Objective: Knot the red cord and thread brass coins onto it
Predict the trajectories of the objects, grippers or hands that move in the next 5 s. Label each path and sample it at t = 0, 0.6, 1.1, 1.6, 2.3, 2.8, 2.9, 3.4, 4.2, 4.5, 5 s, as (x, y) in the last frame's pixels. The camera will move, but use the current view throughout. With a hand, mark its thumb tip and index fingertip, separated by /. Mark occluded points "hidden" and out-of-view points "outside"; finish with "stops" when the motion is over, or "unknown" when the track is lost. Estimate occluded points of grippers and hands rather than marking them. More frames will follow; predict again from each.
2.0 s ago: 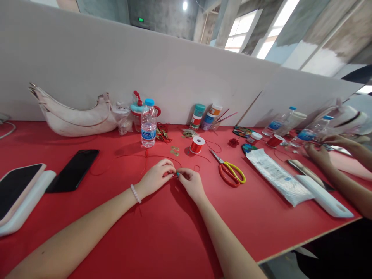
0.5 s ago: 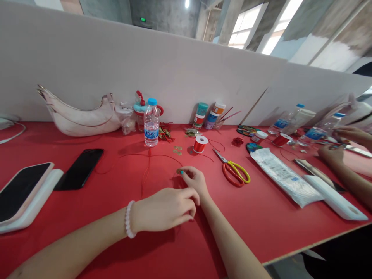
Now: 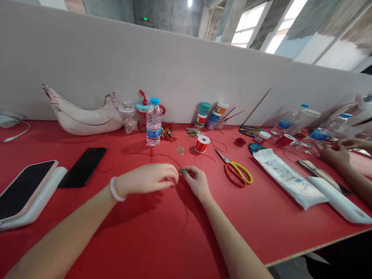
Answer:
left hand: (172, 182)/(175, 185) (99, 148)/(95, 147) (118, 147)/(121, 144) (169, 171)/(172, 169) (167, 164)/(169, 163) (166, 165)/(169, 164) (165, 165)/(169, 164) (169, 167)/(171, 166) (170, 168)/(172, 168) (174, 170)/(175, 172) (177, 172)/(177, 172)

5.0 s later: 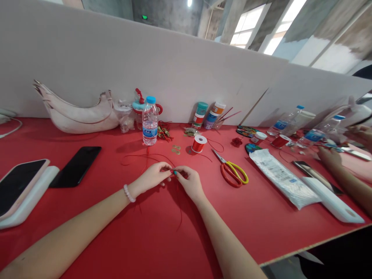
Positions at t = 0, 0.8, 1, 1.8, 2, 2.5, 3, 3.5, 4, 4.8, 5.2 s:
red cord: (164, 157) (163, 157) (163, 157) (169, 181) (170, 183) (167, 159) (168, 159) (167, 160) (162, 174) (156, 173) (152, 168)
brass coin: (172, 171) (170, 173) (170, 173) (171, 173) (171, 173) (170, 174) (170, 175) (169, 175) (167, 176) (160, 165) (154, 157)
left hand: (173, 172)/(173, 172) (168, 178)/(172, 174) (167, 177)/(171, 173) outside (169, 265)/(173, 273) (165, 185)/(165, 190) (168, 185)/(171, 189) (170, 190)/(167, 196) (171, 211)/(163, 217) unknown
right hand: (176, 173)/(173, 172) (175, 174)/(171, 173) (175, 175)/(170, 173) (176, 173)/(171, 172) (176, 174)/(171, 173) (175, 174)/(171, 173) (174, 175)/(170, 174) (174, 175)/(170, 174) (172, 177)/(167, 175) (165, 166)/(159, 165) (158, 157)/(154, 156)

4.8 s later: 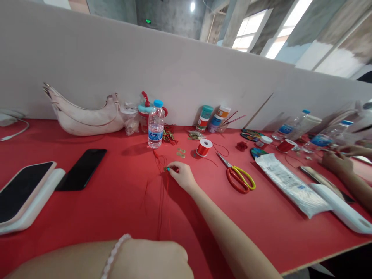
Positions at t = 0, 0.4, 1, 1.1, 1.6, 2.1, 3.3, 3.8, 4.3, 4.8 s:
brass coin: (166, 169) (159, 160) stops
right hand: (171, 170)/(165, 169) (163, 161)/(159, 160) stops

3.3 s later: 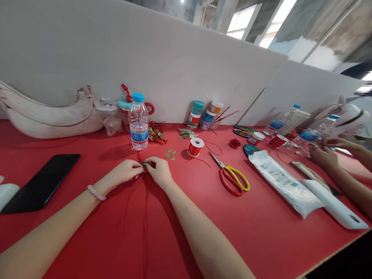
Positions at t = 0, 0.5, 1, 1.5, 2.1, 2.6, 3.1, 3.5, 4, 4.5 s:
red cord: (146, 181) (146, 182) (141, 184) (142, 182) (142, 184) (142, 181) (139, 171) stops
brass coin: (144, 164) (143, 164) (142, 165) (142, 165) (141, 164) (140, 163) (139, 162) (139, 162) (139, 161) (136, 162)
left hand: (145, 170)/(139, 176) (146, 171)/(140, 177) (137, 179)/(131, 184) (142, 166)/(142, 167) (141, 165)/(140, 169) (140, 164)/(139, 168) (136, 163)/(137, 165) (135, 163)/(134, 167) (137, 166)/(134, 171) (126, 164)/(126, 164)
right hand: (147, 165)/(141, 163) (147, 165)/(142, 164) (147, 165)/(142, 164) (147, 166)/(142, 164) (142, 171)/(145, 172) (145, 169)/(142, 168) (143, 172)/(141, 174) (144, 173)/(139, 172) (145, 174)/(141, 175) (146, 173)/(143, 174)

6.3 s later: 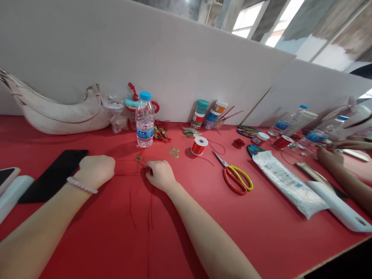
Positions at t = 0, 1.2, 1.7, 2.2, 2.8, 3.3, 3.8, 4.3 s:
red cord: (139, 167) (138, 164) (143, 168) (138, 164) (144, 167) (146, 170) stops
right hand: (150, 171)/(145, 169) (149, 171)/(146, 169) (149, 170)/(146, 169) (150, 170)/(145, 169) (154, 165)/(146, 163) (157, 164)/(149, 161) (155, 165)/(148, 161) (154, 165)/(147, 163)

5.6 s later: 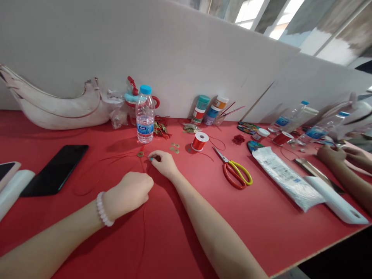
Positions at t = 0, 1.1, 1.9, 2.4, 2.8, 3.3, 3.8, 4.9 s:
red cord: (145, 165) (146, 163) (143, 167) (143, 170) (142, 170) (141, 171) (144, 163) (141, 156)
left hand: (142, 188)/(141, 193) (134, 180)/(141, 178) (145, 164)/(146, 160) (146, 162)/(146, 159) (145, 161)/(145, 156) (147, 164)/(146, 157) unknown
right hand: (154, 160)/(147, 158) (153, 160)/(147, 157) (157, 160)/(147, 153) (149, 159)/(145, 155) (151, 160)/(145, 156) (152, 162)/(146, 154) (157, 160)/(154, 158) (161, 156)/(155, 155)

